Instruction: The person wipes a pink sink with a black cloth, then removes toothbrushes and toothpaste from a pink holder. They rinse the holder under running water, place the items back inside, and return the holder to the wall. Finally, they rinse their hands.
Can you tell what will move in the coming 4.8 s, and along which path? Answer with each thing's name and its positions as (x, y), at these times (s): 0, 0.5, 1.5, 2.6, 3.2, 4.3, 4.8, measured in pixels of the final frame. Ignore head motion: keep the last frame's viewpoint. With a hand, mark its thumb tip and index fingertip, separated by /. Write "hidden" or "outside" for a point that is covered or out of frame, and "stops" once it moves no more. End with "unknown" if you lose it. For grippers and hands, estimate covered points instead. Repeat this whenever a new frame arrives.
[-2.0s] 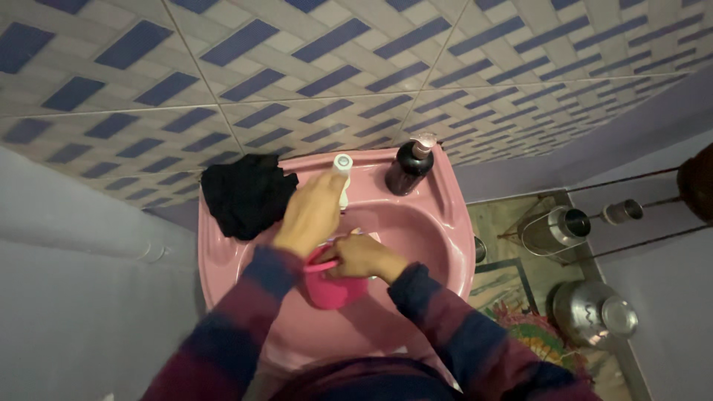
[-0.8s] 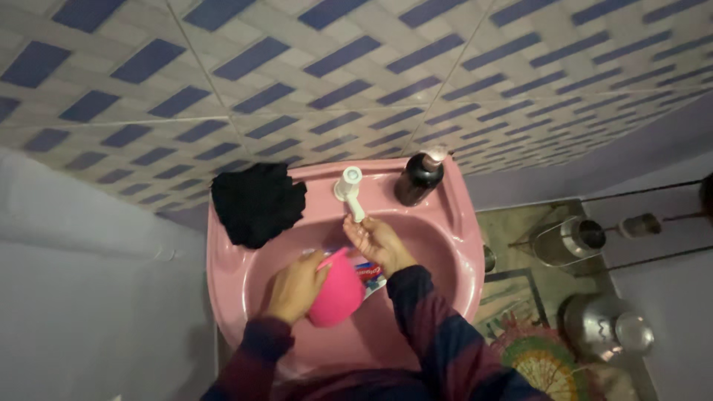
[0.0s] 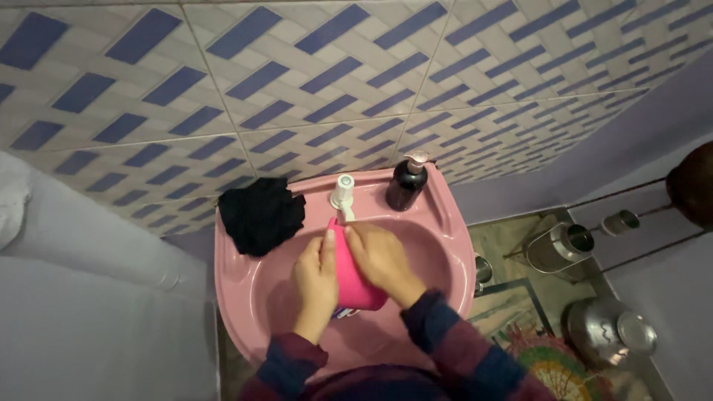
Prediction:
pink plastic toothbrush holder: (351, 273) (353, 250) (322, 263) (303, 277) (308, 270) (321, 265) (327, 267)
left hand: (328, 238)/(332, 249) (313, 225)/(325, 241) (319, 258)/(337, 264) (263, 281)/(285, 287) (265, 273)/(289, 272) (285, 256)/(311, 270) (299, 261)/(323, 254)
right hand: (344, 234)/(343, 222) (330, 255)/(329, 219) (322, 250)/(319, 233) (360, 221)/(351, 224) (356, 229)/(347, 229) (328, 226)/(316, 229) (312, 246)/(322, 245)

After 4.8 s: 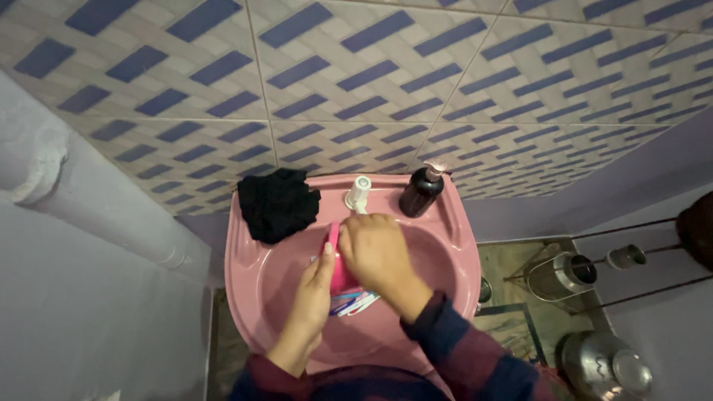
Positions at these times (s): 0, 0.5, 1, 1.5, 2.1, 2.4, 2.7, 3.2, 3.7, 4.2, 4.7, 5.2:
pink plastic toothbrush holder: (343, 261) (369, 261) (319, 262) (312, 267) (308, 248) (313, 255) (316, 262) (326, 282) (369, 281) (370, 270) (370, 278) (343, 268)
left hand: (325, 248)/(345, 246) (348, 256)/(355, 271) (311, 239)/(322, 232) (297, 247)/(307, 258) (299, 235)/(310, 240) (301, 239)/(313, 244) (307, 243)/(318, 255) (334, 255)/(340, 273) (380, 263)/(361, 281) (393, 261)/(383, 258) (393, 319)/(372, 291) (353, 309)/(333, 286)
right hand: (340, 235)/(348, 236) (367, 233)/(362, 234) (327, 258)/(324, 226) (380, 215)/(372, 213) (370, 224)/(359, 225) (367, 226)/(354, 224) (375, 238)/(372, 234) (344, 276)/(332, 247) (364, 233)/(362, 232) (392, 244)/(379, 227) (373, 228)/(357, 234) (352, 223)/(330, 224)

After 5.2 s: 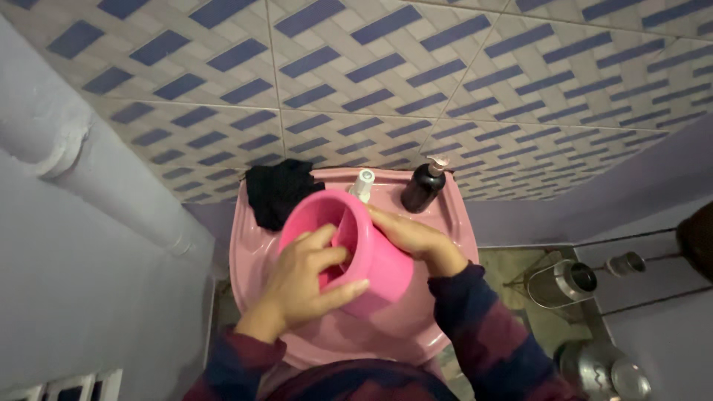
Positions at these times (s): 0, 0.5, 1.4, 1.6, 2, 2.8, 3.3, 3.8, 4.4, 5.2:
pink plastic toothbrush holder: (351, 252) (338, 276) (315, 258) (315, 257) (310, 257) (322, 261) (324, 274) (319, 260) (324, 251) (339, 237)
left hand: (360, 291)/(341, 270) (323, 241)/(333, 243) (255, 237)/(281, 233) (258, 236)/(282, 231) (265, 236)/(289, 231) (266, 234)/(294, 229) (268, 247)/(294, 243) (270, 245)/(291, 239) (285, 232)/(302, 226) (301, 217)/(291, 189)
right hand: (361, 210)/(338, 212) (341, 237)/(332, 237) (377, 228)/(366, 228) (375, 229)/(366, 230) (345, 229)/(340, 210) (387, 200)/(382, 197) (372, 226)/(362, 223) (375, 226)/(369, 227) (338, 185)/(344, 206) (355, 230)/(374, 187)

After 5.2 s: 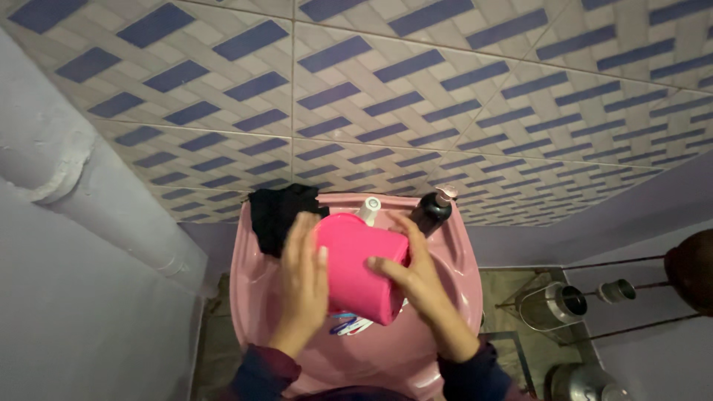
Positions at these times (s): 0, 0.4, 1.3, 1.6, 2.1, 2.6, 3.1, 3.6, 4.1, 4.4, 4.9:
pink plastic toothbrush holder: (356, 268) (357, 288) (362, 291) (394, 242) (383, 234) (393, 231) (380, 220) (353, 213) (380, 221) (388, 223) (392, 223)
left hand: (323, 249)/(312, 220) (371, 241)/(375, 230) (371, 241)/(369, 242) (415, 256)/(406, 215) (407, 250)/(395, 209) (441, 293)/(439, 242) (433, 273)/(431, 220) (409, 222)/(390, 183) (426, 265)/(420, 200) (420, 239)/(408, 183) (442, 279)/(415, 212)
right hand: (375, 263)/(391, 217) (363, 278)/(383, 230) (373, 284)/(390, 229) (426, 237)/(438, 202) (427, 244)/(417, 224) (426, 249)/(400, 234) (419, 256)/(386, 235) (401, 249)/(374, 231) (368, 256)/(426, 205) (379, 248)/(423, 212) (400, 252)/(428, 228)

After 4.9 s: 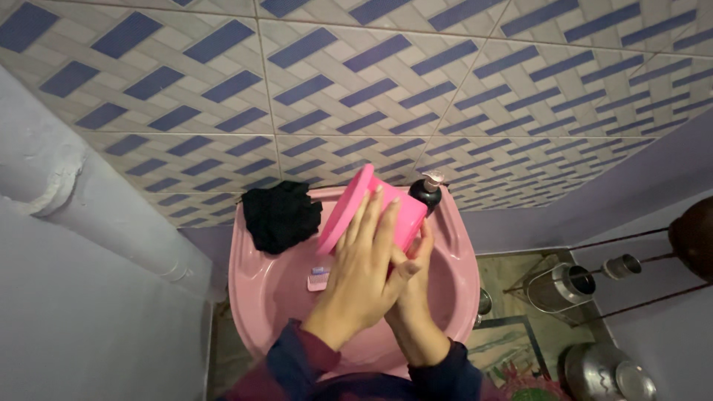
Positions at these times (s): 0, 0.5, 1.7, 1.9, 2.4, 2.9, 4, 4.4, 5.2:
pink plastic toothbrush holder: (374, 214) (401, 208) (390, 268) (389, 268) (392, 268) (390, 280) (386, 278) (395, 259) (428, 266)
left hand: (421, 262)/(393, 199) (397, 268)/(364, 226) (345, 231)/(354, 230) (348, 231)/(357, 232) (357, 240)/(371, 248) (361, 317)/(370, 297) (359, 332)/(368, 315) (370, 308)/(371, 296) (336, 244)/(350, 252)
right hand: (387, 242)/(415, 217) (418, 223)/(437, 207) (424, 273)/(403, 267) (423, 272)/(403, 267) (425, 269)/(406, 266) (426, 265)/(409, 263) (423, 250)/(406, 244) (440, 243)/(419, 239) (467, 265)/(444, 254)

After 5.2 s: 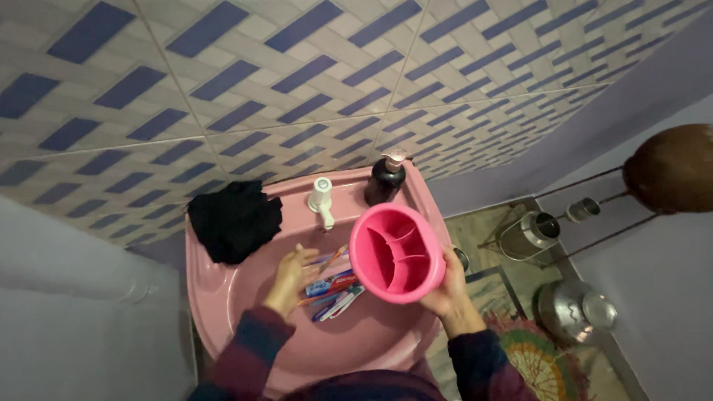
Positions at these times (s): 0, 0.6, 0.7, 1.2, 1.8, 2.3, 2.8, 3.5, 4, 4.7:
pink plastic toothbrush holder: (397, 253) (393, 265) (395, 265) (390, 266) (368, 290) (361, 291) (375, 268) (344, 255) (290, 268) (286, 255)
left hand: (300, 244)/(317, 249) (316, 222)/(327, 224) (318, 224)/(329, 228) (315, 230)/(321, 235) (367, 293)/(353, 273) (357, 268)/(364, 265) (361, 266)/(370, 270) (313, 308)/(270, 273) (246, 321)/(270, 291) (208, 272)/(245, 244)
right hand: (436, 245)/(411, 238) (435, 250)/(410, 251) (435, 250)/(411, 252) (429, 252)/(405, 254) (399, 259)/(375, 268) (393, 277)/(376, 257) (393, 302)/(406, 246) (367, 288)/(355, 262) (357, 301)/(327, 308) (324, 251)/(317, 235)

